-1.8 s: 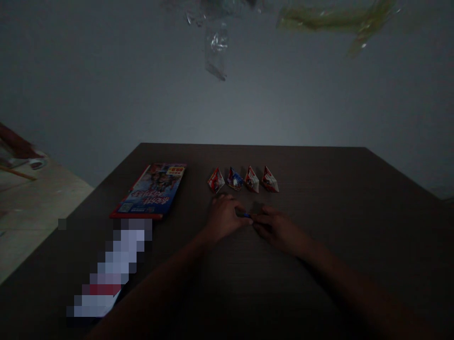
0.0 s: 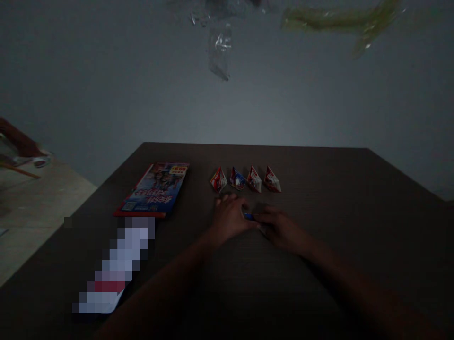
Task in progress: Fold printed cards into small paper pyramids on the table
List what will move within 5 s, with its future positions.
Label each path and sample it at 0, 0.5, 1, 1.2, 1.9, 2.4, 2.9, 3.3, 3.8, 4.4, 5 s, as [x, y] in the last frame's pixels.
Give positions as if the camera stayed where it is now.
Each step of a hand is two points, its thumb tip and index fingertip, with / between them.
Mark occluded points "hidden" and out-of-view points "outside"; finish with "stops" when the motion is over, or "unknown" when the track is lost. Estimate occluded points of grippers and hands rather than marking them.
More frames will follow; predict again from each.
colorful printed paper piece: [250, 217] [254, 221] [263, 222] [264, 220] [265, 223] [261, 221] [261, 220] [262, 219] [263, 220] [263, 223] [264, 224]
left hand: [258, 227]/[247, 210] [241, 208]/[247, 207] [254, 223]/[251, 214] [250, 219]/[250, 214] [261, 232]/[263, 227] [259, 229]/[265, 225] [259, 229]/[264, 227] [259, 229]/[264, 228] [259, 229]/[262, 229] [267, 230]/[264, 224] [264, 228]/[263, 228]
right hand: [265, 228]/[251, 225] [268, 229]/[250, 222] [280, 216]/[267, 207] [282, 208]/[275, 202] [279, 226]/[266, 224] [270, 225]/[267, 224] [270, 221]/[270, 224] [269, 222]/[270, 219] [270, 222]/[269, 215] [268, 225]/[269, 221] [270, 225]/[271, 227]

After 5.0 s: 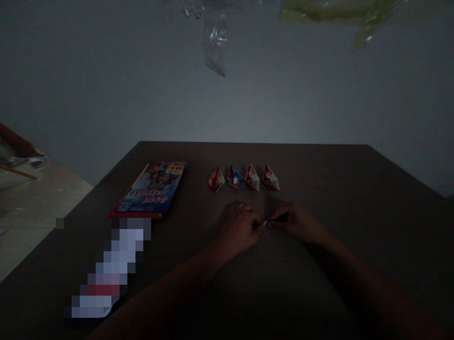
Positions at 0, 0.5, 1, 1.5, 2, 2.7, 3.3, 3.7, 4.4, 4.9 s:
colorful printed paper piece: [262, 224] [261, 223] [260, 223] [261, 224] [262, 223] [247, 221] [247, 218] [252, 219] [255, 221] [256, 224]
left hand: [263, 228]/[261, 228] [258, 227]/[261, 224] [259, 226]/[262, 225] [257, 228]/[262, 226] [258, 228]/[264, 225] [257, 235]/[236, 208] [258, 230]/[239, 205] [260, 237]/[248, 201] [253, 234]/[248, 204] [254, 236]/[253, 217]
right hand: [269, 224]/[269, 226] [269, 222]/[270, 224] [266, 222]/[269, 222] [266, 222]/[271, 216] [275, 216]/[274, 217] [264, 229]/[263, 219] [259, 225]/[258, 218] [259, 222]/[261, 224] [259, 227]/[256, 228] [259, 262]/[250, 239]

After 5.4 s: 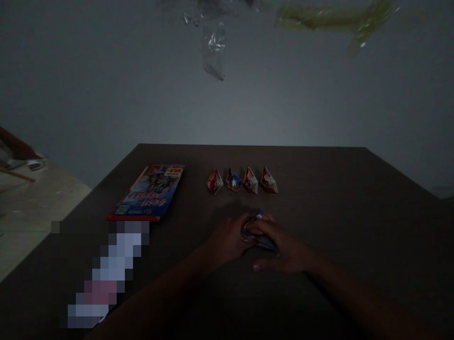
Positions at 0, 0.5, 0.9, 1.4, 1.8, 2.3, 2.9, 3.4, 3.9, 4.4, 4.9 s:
colorful printed paper piece: [256, 231] [252, 222] [254, 220] [254, 218] [254, 220] [252, 221] [248, 226] [250, 229] stops
left hand: [254, 242]/[254, 222] [259, 237]/[258, 220] [262, 238]/[261, 236] [258, 231]/[258, 237] [258, 233]/[256, 241] [258, 229]/[258, 228] [258, 224]/[259, 222] [259, 226]/[261, 227] [259, 226]/[253, 233] stops
right hand: [254, 272]/[245, 236] [258, 244]/[251, 228] [261, 231]/[257, 228] [268, 218]/[269, 212] [269, 216]/[265, 203] [268, 215]/[266, 211] [266, 216]/[261, 216] [264, 216]/[262, 221] [262, 218]/[260, 223] [262, 217]/[261, 226] [260, 220]/[258, 225]

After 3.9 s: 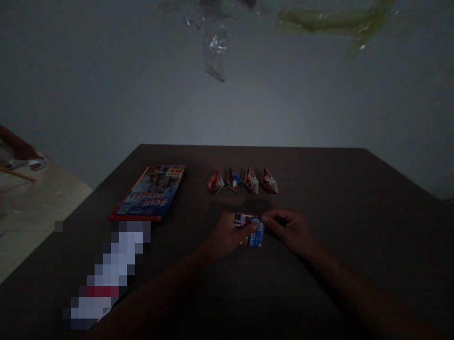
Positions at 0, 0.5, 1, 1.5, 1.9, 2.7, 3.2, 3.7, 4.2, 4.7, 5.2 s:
colorful printed paper piece: [250, 230] [250, 231] [250, 232] [250, 232] [252, 231] [258, 216] [259, 215] [257, 219] [256, 218] [254, 212] [259, 208]
left hand: [260, 226]/[254, 234] [259, 227]/[254, 232] [258, 227]/[253, 234] [259, 227]/[255, 233] [259, 228]/[257, 231] [252, 215]/[252, 223] [248, 213]/[252, 215] [248, 226]/[262, 215] [246, 224]/[260, 217] [254, 223]/[257, 219] [249, 218]/[250, 214]
right hand: [262, 219]/[261, 224] [263, 218]/[262, 227] [261, 220]/[258, 226] [261, 220]/[260, 229] [261, 220]/[260, 224] [272, 208]/[271, 213] [274, 206]/[273, 214] [269, 208]/[268, 217] [270, 213]/[267, 215] [267, 223]/[264, 219] [272, 216]/[271, 213]

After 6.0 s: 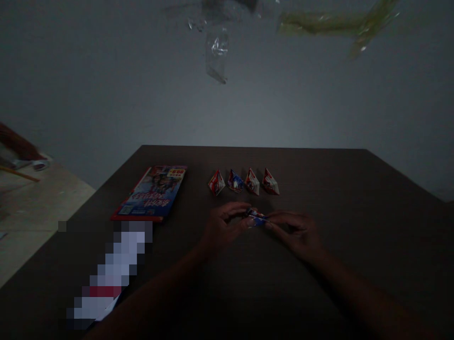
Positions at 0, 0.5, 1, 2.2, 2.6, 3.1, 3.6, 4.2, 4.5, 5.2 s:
colorful printed paper piece: [256, 218] [256, 220] [255, 223] [255, 223] [256, 221] [255, 223] [255, 226] [253, 236] [256, 236] [257, 234]
left hand: [254, 222]/[251, 207] [253, 222]/[251, 209] [252, 220]/[254, 218] [250, 218]/[253, 218] [249, 218]/[252, 217] [250, 220]/[251, 219] [251, 221]/[252, 225] [257, 230]/[254, 238] stops
right hand: [268, 226]/[263, 225] [268, 227]/[265, 226] [269, 227]/[266, 227] [267, 224]/[270, 217] [267, 221]/[266, 215] [267, 223]/[267, 215] [268, 224]/[268, 214] [262, 230]/[260, 216] [263, 224]/[262, 221] [261, 228]/[261, 229]

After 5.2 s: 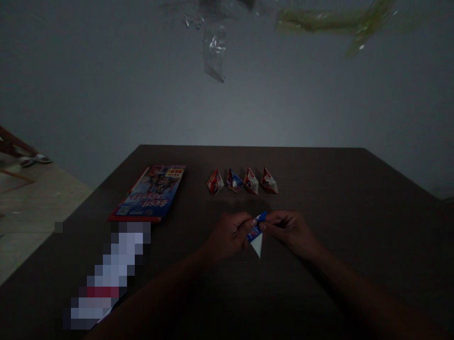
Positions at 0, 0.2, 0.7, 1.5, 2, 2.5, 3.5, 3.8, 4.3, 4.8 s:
colorful printed paper piece: [256, 233] [256, 231] [254, 226] [250, 219] [249, 215] [247, 216] [256, 221] [257, 226] [263, 237] [266, 239]
left hand: [257, 222]/[252, 236] [257, 220]/[254, 233] [254, 214]/[250, 229] [248, 208]/[246, 222] [247, 207]/[246, 219] [243, 206]/[248, 217] [247, 210]/[249, 220] [256, 223]/[253, 233] [263, 232]/[258, 245] [263, 235]/[259, 247]
right hand: [260, 227]/[261, 228] [259, 227]/[259, 229] [257, 229]/[256, 229] [253, 237]/[252, 237] [253, 234]/[252, 209] [260, 226]/[251, 211] [265, 216]/[256, 213] [264, 217]/[255, 214] [265, 218]/[264, 228] [266, 217]/[266, 230]

